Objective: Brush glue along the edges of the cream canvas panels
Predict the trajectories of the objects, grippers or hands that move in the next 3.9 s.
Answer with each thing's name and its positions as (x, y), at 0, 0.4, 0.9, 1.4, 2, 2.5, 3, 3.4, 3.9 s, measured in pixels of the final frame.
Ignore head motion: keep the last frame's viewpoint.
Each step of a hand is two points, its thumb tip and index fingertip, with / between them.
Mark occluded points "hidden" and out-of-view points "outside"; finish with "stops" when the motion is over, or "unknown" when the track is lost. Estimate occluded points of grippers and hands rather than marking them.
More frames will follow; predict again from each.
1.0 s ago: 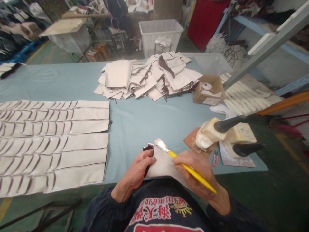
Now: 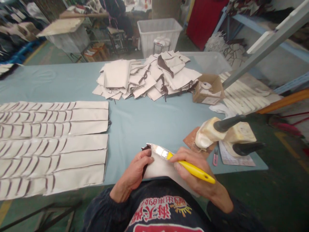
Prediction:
yellow-handled glue brush: (183, 164) (196, 165) (186, 174) (198, 190) (191, 169) (190, 174) (192, 172) (196, 166) (192, 183)
cream canvas panel with brown lining: (167, 168) (165, 162) (167, 157) (164, 155) (146, 152) (148, 151) stops
left hand: (156, 160)/(161, 154) (156, 158)/(161, 152) (162, 161)/(165, 156) (154, 165)/(159, 173) (153, 170)/(160, 173) (152, 170)/(159, 173) (154, 169)/(161, 172) (155, 170)/(163, 172) (156, 171)/(162, 176)
right hand: (179, 161)/(174, 164) (188, 160)/(183, 162) (180, 167)/(173, 169) (187, 180)/(181, 186) (180, 163)/(180, 173) (180, 162)/(182, 174) (183, 164)/(185, 177) (187, 158)/(187, 167) (182, 176)/(186, 190)

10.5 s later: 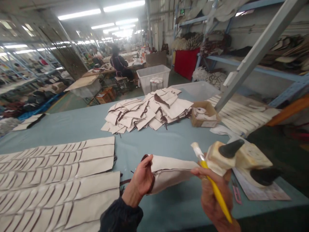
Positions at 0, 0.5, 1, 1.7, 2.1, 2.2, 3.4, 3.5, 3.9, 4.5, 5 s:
yellow-handled glue brush: (211, 179) (187, 180) (201, 185) (206, 193) (197, 211) (192, 216) (208, 231) outside outside outside outside
cream canvas panel with brown lining: (171, 173) (169, 190) (169, 190) (174, 188) (175, 185) (172, 183) stops
left hand: (154, 156)/(160, 157) (168, 195)/(167, 188) (164, 201)/(172, 192) (167, 198)/(175, 190) (164, 196)/(172, 203) (164, 196)/(169, 205) (168, 201)/(174, 207) (168, 202)/(173, 211) (167, 204)/(173, 214) (170, 209)/(178, 213) (171, 209)/(180, 208)
right hand: (203, 179)/(196, 172) (183, 182)/(179, 175) (201, 182)/(190, 178) (207, 187)/(196, 189) (192, 209)/(183, 208) (186, 214)/(178, 213) (199, 224)/outside (197, 229)/outside outside (201, 231)/outside outside

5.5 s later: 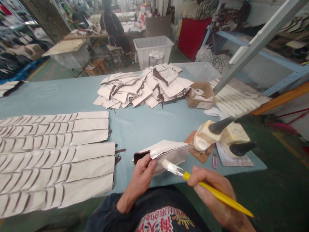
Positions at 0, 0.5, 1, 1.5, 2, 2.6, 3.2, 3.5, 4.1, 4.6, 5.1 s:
yellow-handled glue brush: (205, 187) (194, 163) (198, 155) (182, 147) (176, 147) (190, 145) (180, 153) (177, 149) (179, 139) (192, 173) (199, 185)
cream canvas panel with brown lining: (162, 157) (174, 178) (173, 179) (172, 180) (172, 178) (170, 171) (170, 174) (167, 174) (167, 166) (164, 166) (165, 159)
left hand: (158, 159)/(163, 158) (164, 169)/(168, 163) (160, 168)/(166, 164) (159, 170)/(165, 167) (162, 171)/(167, 165) (160, 166)/(164, 158) (160, 168)/(165, 161) (160, 169)/(164, 163) (161, 177)/(161, 178) (162, 170)/(165, 174) (163, 167)/(163, 176)
right hand: (193, 181)/(192, 190) (187, 155)/(182, 163) (192, 146)/(185, 153) (180, 137)/(176, 148) (171, 137)/(170, 148) (189, 137)/(181, 145) (173, 147)/(171, 155) (171, 146)/(166, 148) (175, 136)/(171, 139) (182, 166)/(177, 168) (185, 179)/(178, 182)

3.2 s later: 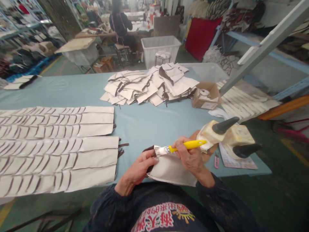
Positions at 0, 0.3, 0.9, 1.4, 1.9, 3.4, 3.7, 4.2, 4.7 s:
yellow-handled glue brush: (182, 146) (179, 143) (181, 135) (192, 165) (199, 174) (186, 151) (197, 146) (192, 150) (193, 149)
cream canvas panel with brown lining: (171, 166) (168, 166) (168, 159) (165, 160) (167, 152) (174, 172) (173, 173) (175, 172) (168, 169)
left hand: (162, 160)/(166, 154) (162, 160)/(166, 156) (162, 168)/(162, 170) (164, 162)/(166, 167) (164, 159)/(164, 168) (172, 166)/(173, 166) (168, 165)/(165, 170) (169, 164)/(172, 160) (164, 161)/(166, 155)
right hand: (175, 140)/(173, 148) (173, 140)/(169, 142) (177, 132)/(174, 135) (183, 158)/(178, 160) (185, 168)/(178, 171) (180, 148)/(175, 148) (194, 142)/(187, 144) (192, 143)/(183, 151) unknown

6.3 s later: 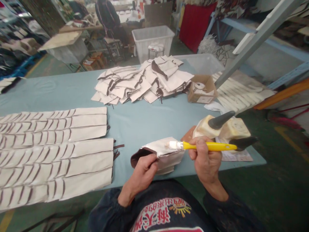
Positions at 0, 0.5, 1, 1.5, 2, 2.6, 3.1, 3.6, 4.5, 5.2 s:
yellow-handled glue brush: (200, 146) (194, 154) (182, 138) (175, 132) (181, 148) (187, 156) (175, 177) (190, 158) (184, 154) (173, 141)
cream canvas panel with brown lining: (159, 156) (157, 149) (159, 153) (164, 158) (167, 160) (163, 156) (161, 153) (161, 150) (157, 149) (165, 159)
left hand: (157, 161)/(157, 171) (157, 160)/(160, 168) (159, 153)/(162, 155) (151, 158)/(153, 161) (155, 165)/(156, 165) (154, 164)/(160, 168) (156, 164)/(160, 170) (154, 159)/(158, 165) (155, 157)/(156, 160) (157, 155)/(161, 150)
right hand: (199, 137)/(191, 146) (185, 149)/(180, 156) (179, 139)/(175, 137) (173, 130)/(170, 132) (177, 144)/(172, 147) (183, 150)/(177, 154) (166, 172)/(163, 174) (176, 153)/(170, 157) (178, 149)/(173, 156) (170, 137)/(166, 141)

